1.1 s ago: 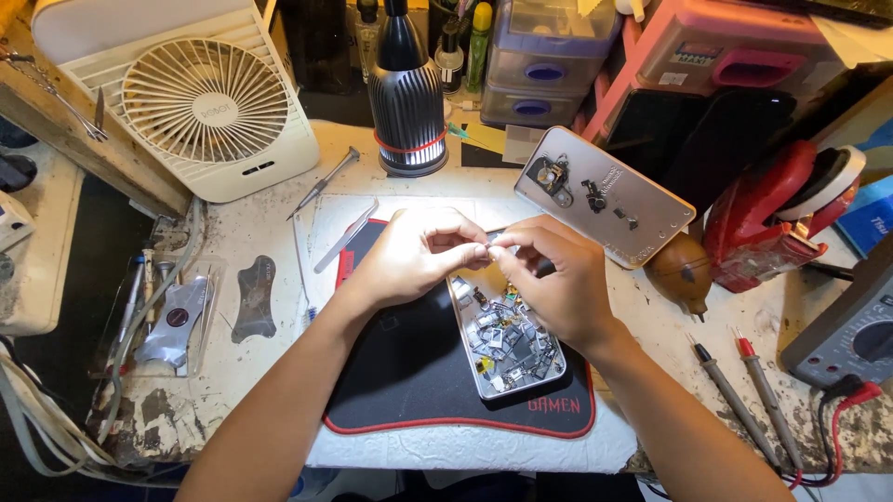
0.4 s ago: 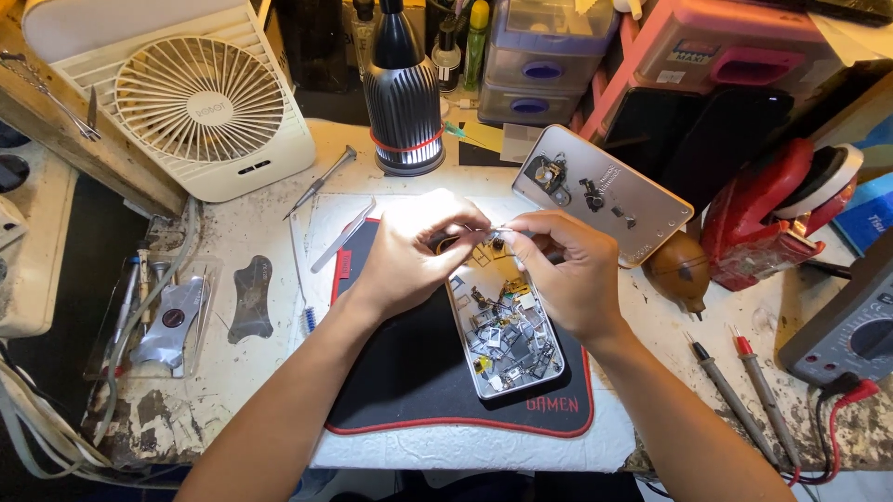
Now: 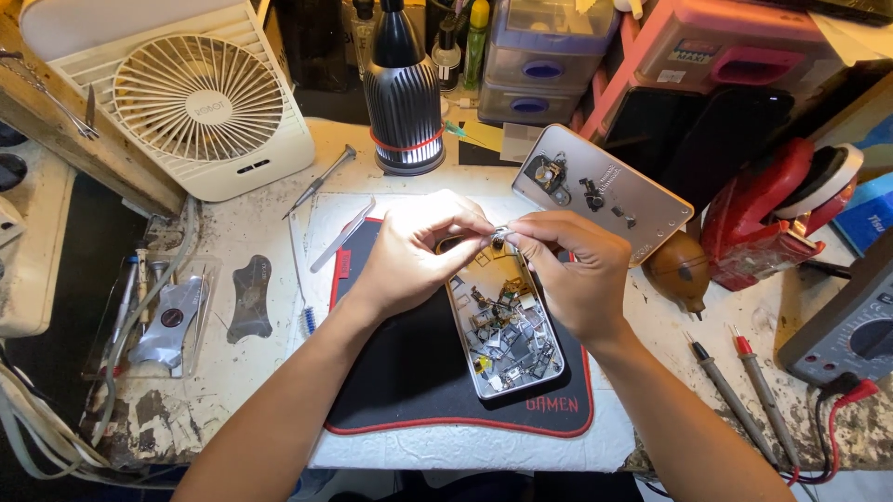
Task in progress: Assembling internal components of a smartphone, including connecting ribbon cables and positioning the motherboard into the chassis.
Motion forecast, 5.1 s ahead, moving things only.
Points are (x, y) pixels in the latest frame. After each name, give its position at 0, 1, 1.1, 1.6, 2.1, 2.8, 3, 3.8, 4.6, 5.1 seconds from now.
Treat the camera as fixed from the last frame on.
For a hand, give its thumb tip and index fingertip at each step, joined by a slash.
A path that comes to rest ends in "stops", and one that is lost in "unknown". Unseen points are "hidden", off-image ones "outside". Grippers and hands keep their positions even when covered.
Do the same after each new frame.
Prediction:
small silver SIM tray frame: (498, 231) (491, 237) (492, 236) (492, 238) (497, 238) (490, 237) (489, 238) (455, 233) (411, 265) hidden
small silver SIM tray frame: hidden hidden hidden hidden hidden hidden hidden (506, 240) (472, 265) (474, 258)
left hand: (487, 242)/(496, 230) (489, 244)/(493, 232) (488, 243)/(492, 230) (483, 237)/(491, 227) (481, 230)/(494, 221) (476, 229)/(494, 215) (479, 230)/(495, 216) (446, 232)/(466, 218) (409, 259)/(425, 256) (463, 257)/(476, 244)
right hand: (516, 229)/(511, 227) (500, 237)/(500, 231) (501, 237)/(498, 229) (502, 237)/(495, 235) (510, 235)/(502, 238) (507, 239)/(505, 235) (505, 237)/(507, 232) (515, 241)/(513, 236) (475, 259)/(473, 257) (483, 260)/(481, 245)

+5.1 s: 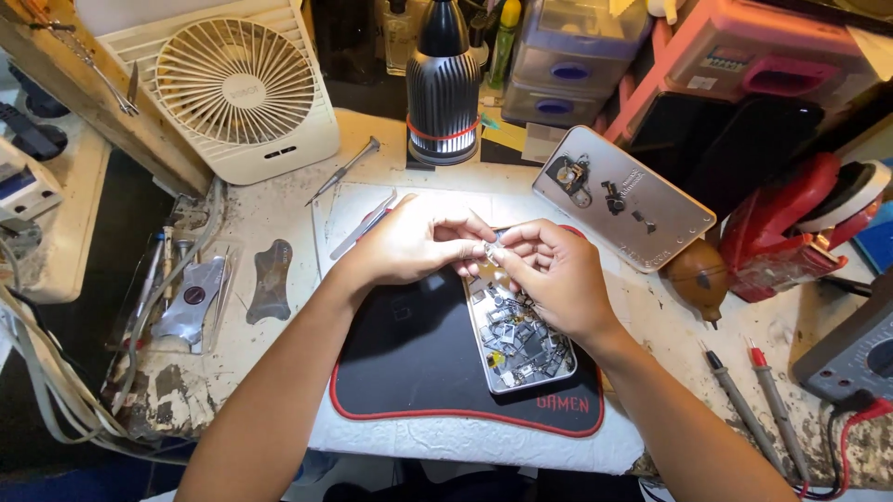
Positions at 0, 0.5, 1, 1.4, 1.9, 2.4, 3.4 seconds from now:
small silver SIM tray frame: (491, 252) (498, 254) (427, 245) (426, 247) (424, 244) hidden hidden
left hand: (481, 251)/(495, 239) (493, 262)/(503, 245) (418, 238)/(432, 237) (422, 234)/(431, 233) (423, 225)/(431, 224) (483, 261)/(489, 253) (496, 247)/(497, 250)
right hand: (500, 255)/(499, 240) (510, 239)/(518, 230) (554, 223)/(548, 223) (513, 279)/(487, 275) (511, 266)/(503, 266) (501, 261)/(496, 254) (511, 247)/(506, 236)

